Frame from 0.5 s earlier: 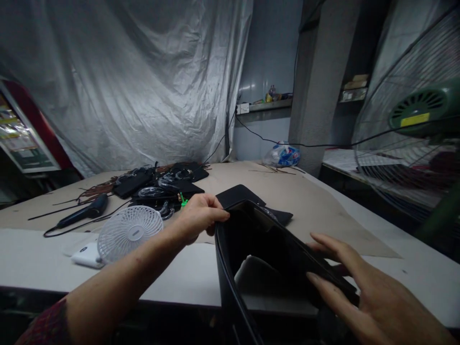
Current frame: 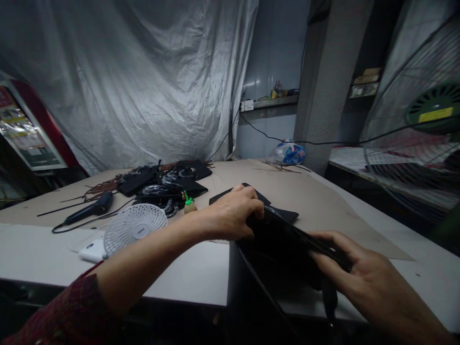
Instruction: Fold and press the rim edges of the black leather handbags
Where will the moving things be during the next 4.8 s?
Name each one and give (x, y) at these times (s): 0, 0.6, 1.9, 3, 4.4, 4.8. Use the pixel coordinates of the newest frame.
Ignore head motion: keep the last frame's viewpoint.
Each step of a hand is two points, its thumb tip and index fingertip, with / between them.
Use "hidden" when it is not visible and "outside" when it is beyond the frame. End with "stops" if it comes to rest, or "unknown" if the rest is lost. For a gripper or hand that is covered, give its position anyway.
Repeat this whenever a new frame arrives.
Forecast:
open black leather handbag body with handles: (277, 278) (280, 274) (283, 274) (279, 267) stops
left hand: (249, 230)/(259, 219) (263, 224)/(268, 211) (260, 200)/(253, 204) (260, 200)/(253, 204) (260, 204)/(258, 206) (259, 204)/(257, 205)
right hand: (309, 249)/(305, 239) (314, 231)/(310, 225) (307, 212)/(306, 210) (303, 211)/(293, 206) (301, 209)/(296, 211) (274, 204)/(274, 208)

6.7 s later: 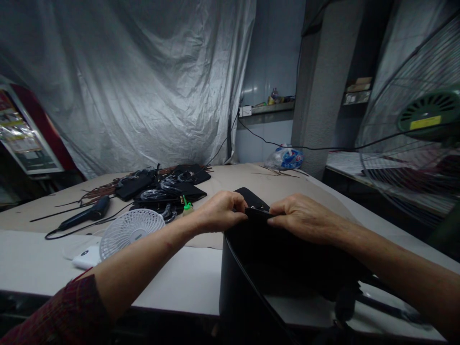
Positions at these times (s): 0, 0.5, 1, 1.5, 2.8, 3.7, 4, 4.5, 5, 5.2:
right hand: (270, 221)/(277, 230) (269, 222)/(278, 231) (269, 221)/(276, 231) (260, 211)/(266, 220) (274, 212)/(285, 224) (276, 212)/(286, 224) (276, 212)/(286, 223) (278, 213)/(285, 224) (270, 212)/(266, 210) (267, 212)/(266, 214)

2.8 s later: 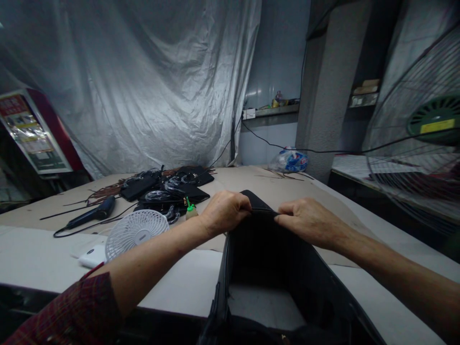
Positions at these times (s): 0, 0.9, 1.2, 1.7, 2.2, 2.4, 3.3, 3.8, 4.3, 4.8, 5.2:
left hand: (248, 213)/(250, 212) (250, 215)/(251, 213) (247, 214)/(249, 213) (248, 213)/(249, 212) (247, 214)/(249, 214) (248, 214)/(250, 215) (247, 215)/(252, 217) (251, 213)/(250, 214) (251, 212)/(251, 209) (257, 212)/(255, 213) (258, 227)/(257, 211)
right hand: (279, 216)/(290, 228) (281, 216)/(290, 229) (280, 216)/(291, 228) (282, 217)/(290, 228) (274, 216)/(271, 213) (272, 216)/(270, 217) (270, 214)/(269, 219) (271, 212)/(270, 216) (271, 212)/(270, 210) (267, 207)/(268, 205) (267, 208)/(267, 207)

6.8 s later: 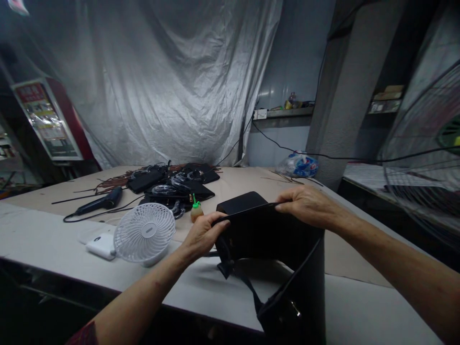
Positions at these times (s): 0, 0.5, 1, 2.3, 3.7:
open black leather handbag body with handles: (280, 264) (276, 261) (271, 257) (260, 257) (261, 257)
left hand: (229, 222)/(233, 223) (227, 218)/(227, 218) (216, 224)/(217, 224) (218, 220)/(221, 221) (218, 221)/(220, 222)
right hand: (278, 207)/(279, 214) (270, 204)/(272, 210) (265, 204)/(260, 206) (221, 214)/(223, 219) (221, 214)/(221, 221)

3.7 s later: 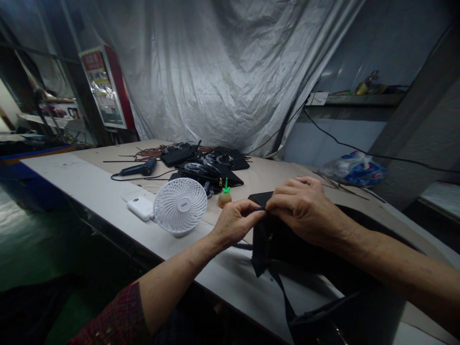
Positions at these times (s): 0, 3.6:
open black leather handbag body with handles: (327, 273) outside
left hand: (266, 214)/(265, 214) (369, 262)/(372, 257)

